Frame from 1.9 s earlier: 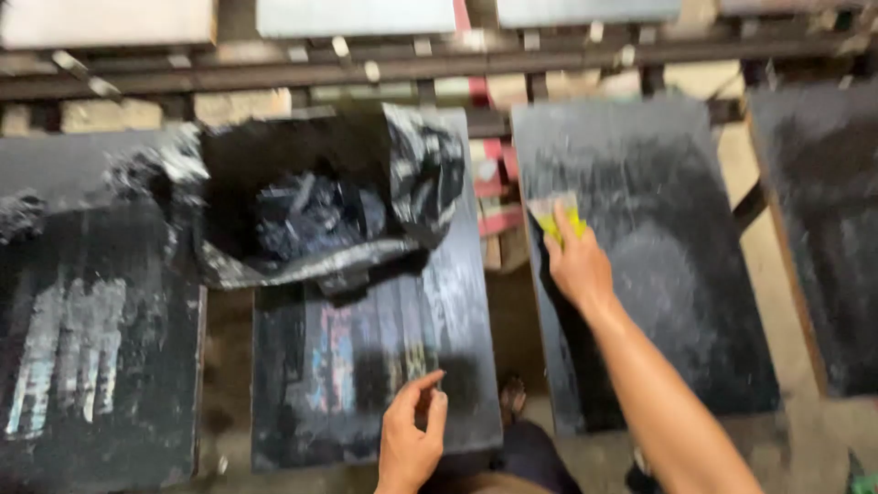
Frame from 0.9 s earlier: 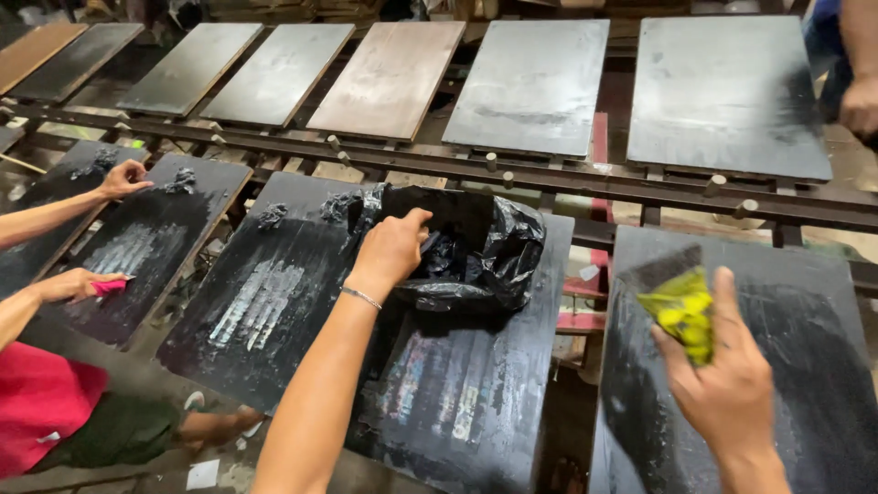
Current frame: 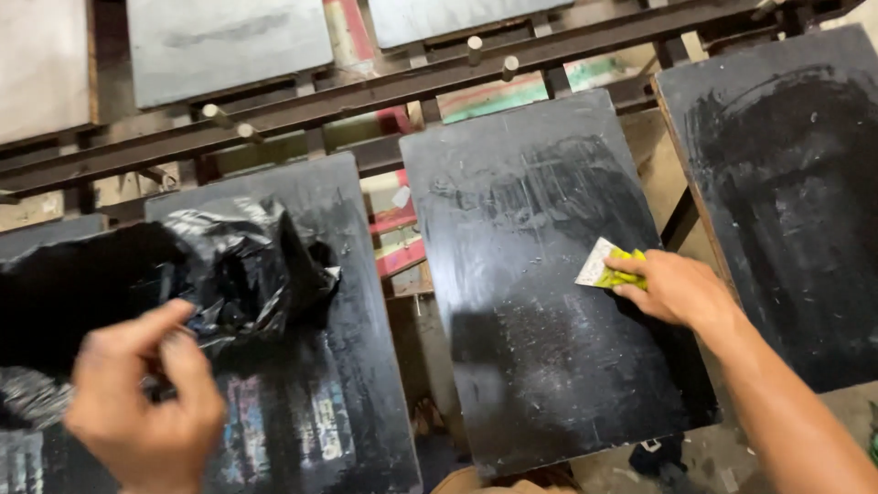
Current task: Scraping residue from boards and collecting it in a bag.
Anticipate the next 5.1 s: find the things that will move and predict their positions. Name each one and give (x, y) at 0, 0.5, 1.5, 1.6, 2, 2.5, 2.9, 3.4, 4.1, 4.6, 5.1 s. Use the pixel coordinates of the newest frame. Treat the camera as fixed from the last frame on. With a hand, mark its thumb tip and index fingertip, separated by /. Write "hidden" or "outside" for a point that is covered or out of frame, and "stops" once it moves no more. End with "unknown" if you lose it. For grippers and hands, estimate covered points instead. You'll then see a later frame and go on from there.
yellow-handled scraper: (613, 268) (531, 258) (554, 344) (575, 370) (592, 444) (553, 413) (516, 320) (567, 380) (585, 443) (562, 378) (509, 260)
left hand: (162, 324)/(182, 304) (440, 270)/(446, 261) (171, 300)/(159, 310) (146, 290)/(153, 287) (119, 307)/(140, 277) (302, 438)/(316, 419) (309, 447)/(330, 428) (353, 451)/(362, 433) (561, 443)/(588, 466) (553, 390)/(575, 405) (499, 263)/(518, 269)
right hand: (618, 287)/(607, 258) (536, 285)/(527, 267) (535, 368)/(561, 318) (554, 392)/(582, 340) (578, 475)/(595, 420) (543, 442)/(546, 401) (509, 339)/(512, 311) (567, 407)/(561, 364) (573, 471)/(568, 434) (540, 403)/(537, 367) (499, 283)/(491, 251)

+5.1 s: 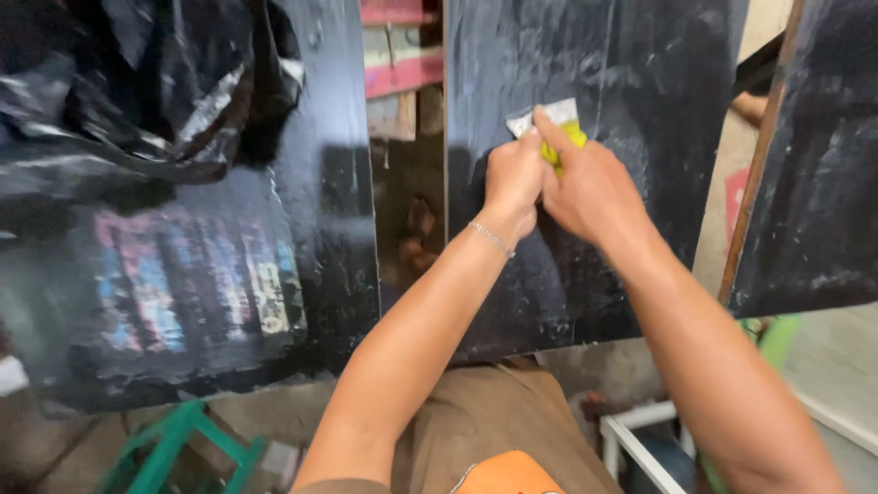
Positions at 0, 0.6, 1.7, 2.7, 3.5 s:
yellow-handled scraper: (551, 133) (575, 350) (587, 132) (611, 187) (437, 318)
left hand: (534, 134)/(547, 146) (554, 344)/(563, 358) (562, 123)/(563, 135) (595, 193)/(600, 209) (399, 281)/(398, 284)
right hand: (541, 164)/(536, 115) (567, 383)/(564, 343) (570, 169)/(568, 112) (603, 220)/(590, 187) (430, 304)/(444, 248)

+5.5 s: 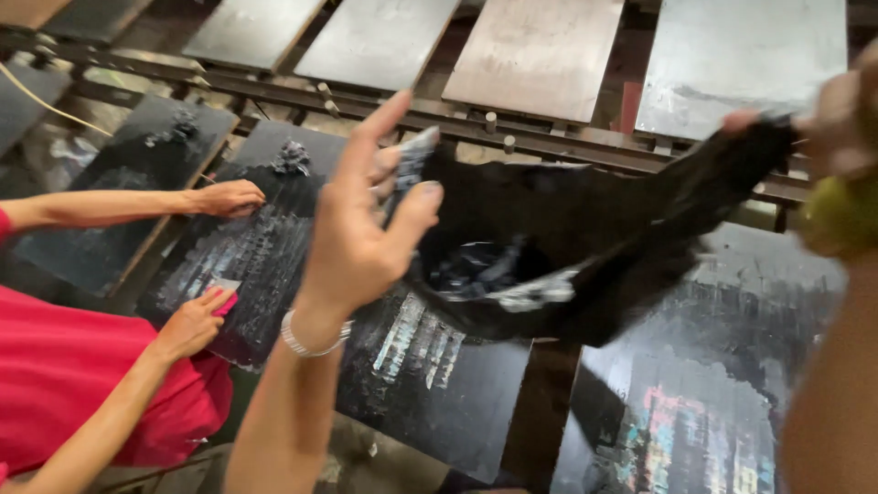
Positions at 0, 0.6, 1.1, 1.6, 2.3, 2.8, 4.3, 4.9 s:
yellow-handled scraper: (840, 213) (680, 339) (686, 342) (686, 342) (686, 342) (686, 342) (674, 336) outside
black plastic bag: (562, 240) (442, 340) (494, 365) (506, 360) (482, 291) (460, 288) (456, 216) (456, 216)
larger clump of gray residue: (514, 208) (514, 208) (501, 210) (445, 205) (464, 168) hidden hidden hidden
smaller clump of gray residue: (426, 214) (426, 214) (426, 214) (426, 214) (456, 172) hidden hidden hidden
left hand: (434, 188)/(408, 97) (309, 317)/(314, 309) (185, 334)/(204, 320) (230, 359)/(233, 354) (340, 279)/(346, 249) (334, 235)/(338, 201) unknown
right hand: (774, 135)/(804, 95) (654, 344)/(702, 320) (480, 221)/(509, 172) (434, 202)/(436, 201) (439, 149)/(437, 167) (462, 286)/(449, 274) (664, 360)/(690, 324) outside

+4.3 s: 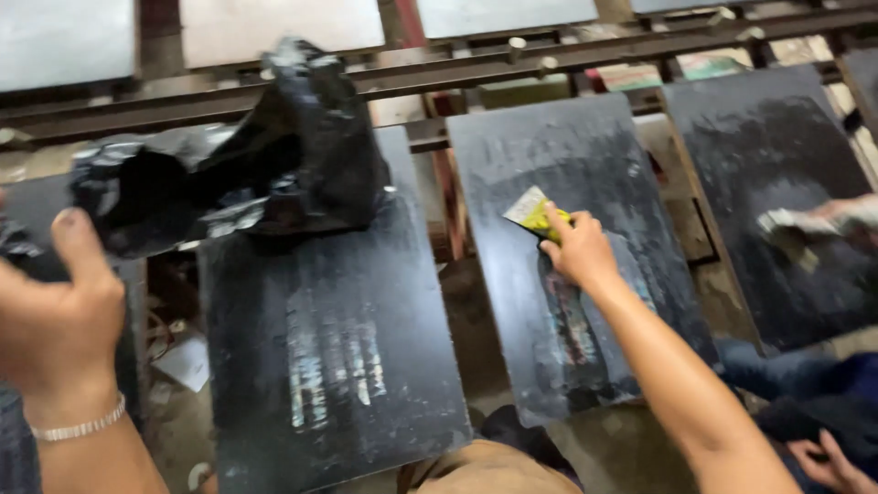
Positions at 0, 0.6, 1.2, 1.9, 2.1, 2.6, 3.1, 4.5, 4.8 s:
yellow-handled scraper: (539, 217) (578, 400) (580, 406) (518, 223) (528, 222) (613, 378) (606, 387) (643, 364) (636, 394)
right hand: (543, 242)/(548, 201) (595, 443)/(600, 402) (576, 438)/(574, 409) (507, 243)/(508, 231) (520, 239)/(520, 216) (618, 410)/(623, 380) (606, 413)/(599, 386) (646, 397)/(636, 348) (637, 419)/(625, 381)

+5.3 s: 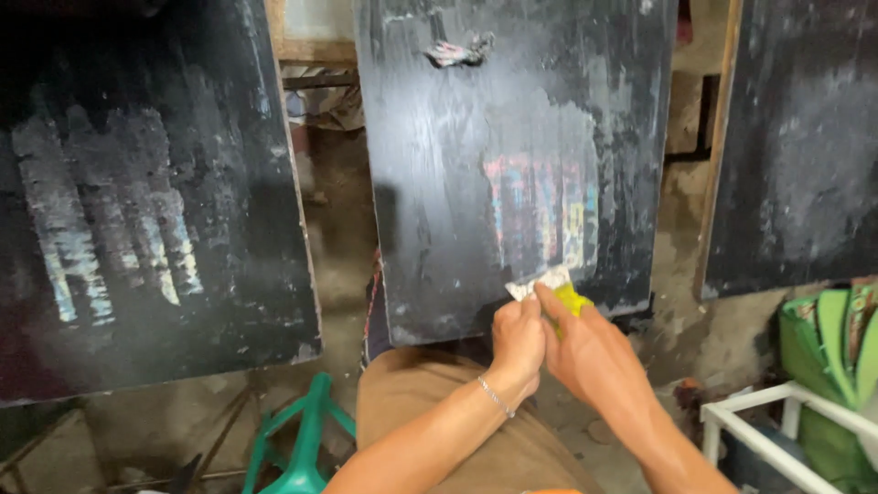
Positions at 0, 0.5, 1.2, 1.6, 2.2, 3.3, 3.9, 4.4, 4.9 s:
yellow-handled scraper: (554, 294) (554, 295) (541, 231) (513, 117) (590, 281) (565, 188) (569, 162) (527, 299) (503, 233)
left hand: (529, 299)/(533, 324) (531, 300)/(532, 332) (516, 237)/(534, 261) (489, 120)/(509, 143) (486, 123)/(496, 158) (543, 189)/(556, 200) (523, 43)/(545, 50) (509, 328)/(508, 351) (482, 257)/(496, 251)
right hand: (546, 325)/(540, 281) (546, 341)/(540, 286) (525, 262)/(523, 224) (494, 145)/(492, 124) (580, 315)/(594, 261) (563, 223)/(553, 180) (565, 209)/(574, 150) (530, 343)/(521, 300) (508, 274)/(497, 238)

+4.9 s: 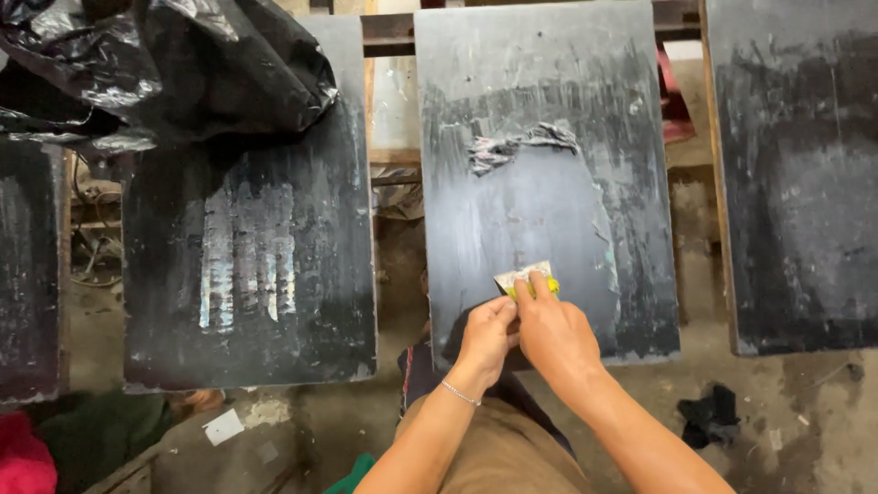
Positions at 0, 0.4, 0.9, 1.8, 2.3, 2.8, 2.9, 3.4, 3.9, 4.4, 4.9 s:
yellow-handled scraper: (531, 284) (519, 214) (558, 341) (569, 255) (678, 335) (650, 381) (643, 362) (604, 191) (590, 219) (677, 289) (627, 153)
wrinkled gray-pink residue peelings: (519, 145) (519, 145) (519, 145) (519, 145) (519, 145) (519, 145) (519, 145) (519, 145) (519, 145) (539, 140) (545, 136)
left hand: (514, 307)/(527, 304) (513, 249)/(515, 237) (542, 305)/(540, 306) (529, 187)/(524, 198) (490, 156)/(516, 131) (552, 321)/(565, 295) (545, 339)/(555, 316) (505, 287)/(503, 264) (583, 204)/(567, 179) (538, 149)/(548, 143) (505, 146)/(519, 133)
right hand: (534, 316)/(524, 285) (524, 251)/(513, 224) (558, 368)/(549, 342) (586, 255)/(564, 248) (673, 354)/(674, 323) (669, 433)/(638, 374) (666, 416)/(636, 361) (618, 225)/(589, 199) (611, 244)/(581, 224) (677, 318)/(669, 290) (625, 188)/(616, 166)

